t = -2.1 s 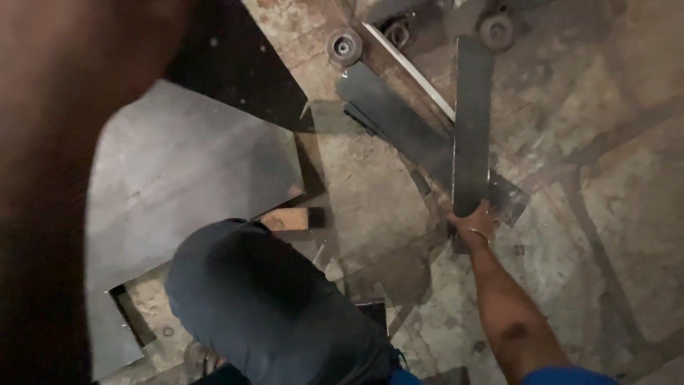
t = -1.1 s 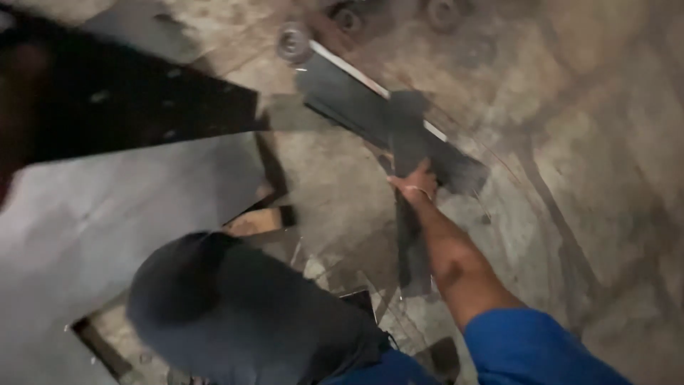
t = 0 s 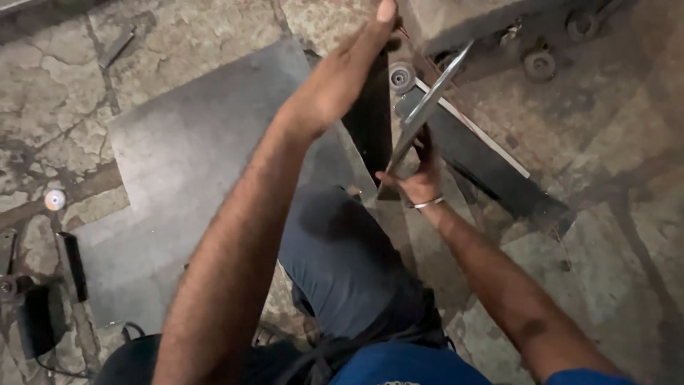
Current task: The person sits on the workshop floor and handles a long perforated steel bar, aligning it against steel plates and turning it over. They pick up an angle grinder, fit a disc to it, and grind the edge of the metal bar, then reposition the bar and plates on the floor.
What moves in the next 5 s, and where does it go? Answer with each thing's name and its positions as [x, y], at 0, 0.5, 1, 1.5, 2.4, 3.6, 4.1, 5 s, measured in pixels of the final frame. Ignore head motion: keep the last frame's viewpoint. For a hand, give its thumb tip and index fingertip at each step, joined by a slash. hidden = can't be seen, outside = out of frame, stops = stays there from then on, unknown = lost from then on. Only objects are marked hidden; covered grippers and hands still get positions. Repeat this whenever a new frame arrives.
perforated dark steel bar: [370, 107] [382, 119] [407, 115] [411, 113] [406, 86] [331, 81] [215, 75] [302, 231]
plain dark steel strip: [417, 123] [395, 121] [418, 114] [421, 111] [415, 83] [339, 77] [219, 71] [290, 221]
left hand: [381, 18]/[395, 15] [365, 70]/[419, 40] [443, 142]/[434, 43] [448, 125]/[440, 38] [405, 109]/[374, 24] [347, 87]/[271, 40] [155, 129]/[129, 75] [265, 244]/[272, 240]
right hand: [376, 173]/[412, 128] [367, 175]/[408, 130] [361, 176]/[391, 129] [369, 169]/[394, 125] [373, 158]/[375, 128] [332, 155]/[333, 130] [265, 176]/[249, 148] [309, 208]/[307, 201]

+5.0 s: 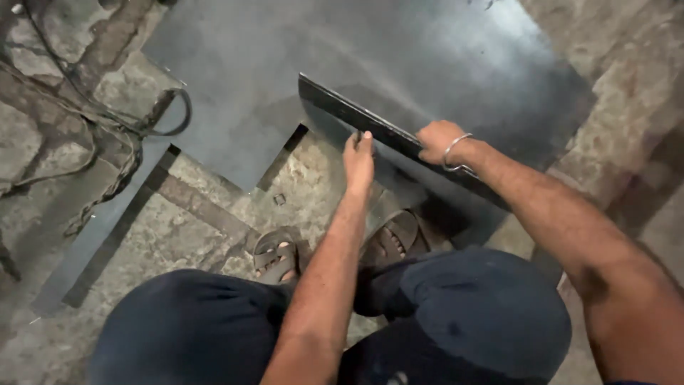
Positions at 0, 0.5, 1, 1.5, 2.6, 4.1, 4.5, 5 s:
perforated dark steel bar: [398, 160] [421, 152] [441, 150] [448, 146] [457, 153] stops
plain dark steel strip: [401, 141] [427, 136] [449, 135] [457, 134] [467, 140] stops
left hand: [367, 133]/[366, 130] [407, 127]/[408, 121] [414, 121]/[419, 111] [418, 118]/[425, 108] [421, 116]/[418, 104] [432, 122]/[426, 114] [432, 113]/[425, 86] [407, 97]/[369, 77]
right hand: [425, 153]/[428, 146] [440, 157]/[446, 149] [481, 183]/[511, 161] [473, 190]/[506, 165] [520, 207]/[555, 190] [519, 191]/[545, 184] [495, 167]/[505, 169] [498, 166]/[507, 169]

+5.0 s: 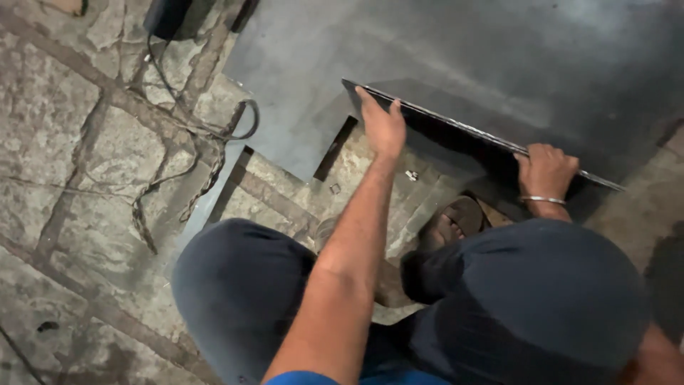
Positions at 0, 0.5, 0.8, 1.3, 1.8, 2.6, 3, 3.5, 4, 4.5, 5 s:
perforated dark steel bar: [465, 150] [471, 145] [470, 144] [455, 139] [456, 140] [454, 118] outside hidden outside outside outside
plain dark steel strip: [470, 130] [476, 130] [474, 130] [462, 129] [460, 126] [457, 110] outside hidden outside outside outside
left hand: [397, 98]/[355, 86] [389, 109]/[357, 92] [420, 105]/[406, 118] [421, 109]/[422, 126] [425, 103]/[425, 118] [431, 86]/[423, 106] outside unknown
right hand: [519, 154]/[530, 156] [517, 154]/[528, 152] [515, 155]/[526, 151] [486, 151]/[494, 137] [479, 143]/[487, 132] [474, 126]/[479, 118] outside outside outside unknown

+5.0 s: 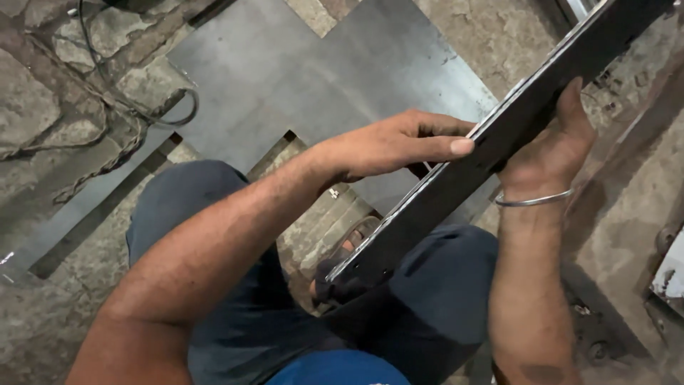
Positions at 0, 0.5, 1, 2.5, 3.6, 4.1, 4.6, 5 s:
perforated dark steel bar: [502, 134] [495, 137] [486, 156] [522, 98] [387, 242] [374, 216] [357, 181] [427, 190]
plain dark steel strip: [497, 123] [486, 122] [481, 144] [519, 88] [400, 246] [368, 205] [336, 186] [412, 204]
left hand: [464, 142]/[486, 135] [446, 147]/[461, 163] [442, 153]/[452, 170] outside/[589, 30] [410, 227]/[398, 246] unknown
right hand: [580, 83]/[555, 75] [570, 84]/[551, 77] [558, 98]/[542, 87] [475, 160]/[467, 146] [397, 210]/[392, 201] [375, 190]/[364, 191] [326, 181]/[337, 190] [422, 167]/[414, 168]

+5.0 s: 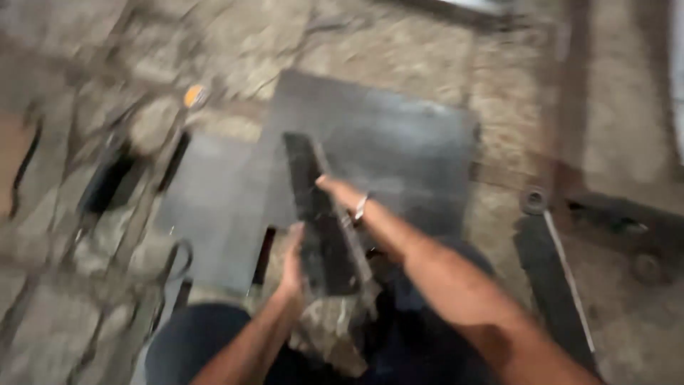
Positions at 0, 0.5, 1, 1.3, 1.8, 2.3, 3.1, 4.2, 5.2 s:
perforated dark steel bar: [317, 209] [289, 181] [277, 178] [253, 178] [267, 189] [285, 199] [329, 202] [320, 194] [282, 229]
plain dark steel strip: [342, 214] [341, 162] [318, 160] [285, 176] [315, 177] [334, 180] [363, 201] [356, 195] [458, 205]
left hand: [299, 231]/[336, 238] [292, 217]/[278, 196] [291, 199]/[302, 195] [281, 188]/[306, 205] [298, 201]/[316, 203] [313, 205]/[326, 211] [348, 219]/[355, 224] [337, 220]/[344, 223] [280, 253]/[274, 247]
right hand: [318, 183]/[318, 186] [342, 135]/[324, 166] [345, 122]/[306, 122] [329, 133]/[302, 146] [338, 154]/[336, 167] [354, 174]/[348, 169] [408, 169]/[391, 182] [367, 168]/[353, 181] [465, 201]/[470, 201]

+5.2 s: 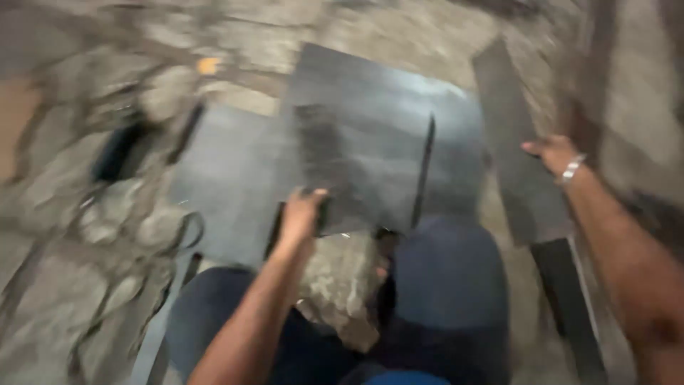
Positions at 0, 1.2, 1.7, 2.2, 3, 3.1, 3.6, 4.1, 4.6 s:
perforated dark steel bar: [324, 166] [354, 164] [375, 163] [380, 205] [385, 208] [380, 203] [391, 201] [381, 202] [377, 202]
plain dark steel strip: [518, 150] [562, 219] stops
left hand: [323, 190]/[315, 184] [362, 212]/[359, 224] [452, 254]/[454, 255] [372, 229]/[376, 229] [351, 215]/[331, 209] [342, 211]/[324, 189] [332, 212]/[333, 176] [311, 210]/[313, 174] [311, 212]/[313, 176]
right hand: [523, 146]/[528, 146] [449, 191]/[447, 194] [407, 225]/[423, 183] [445, 241]/[432, 200] [450, 243]/[443, 205] [452, 241]/[446, 204] [462, 241]/[455, 205] [465, 234]/[462, 197] [469, 232]/[462, 197]

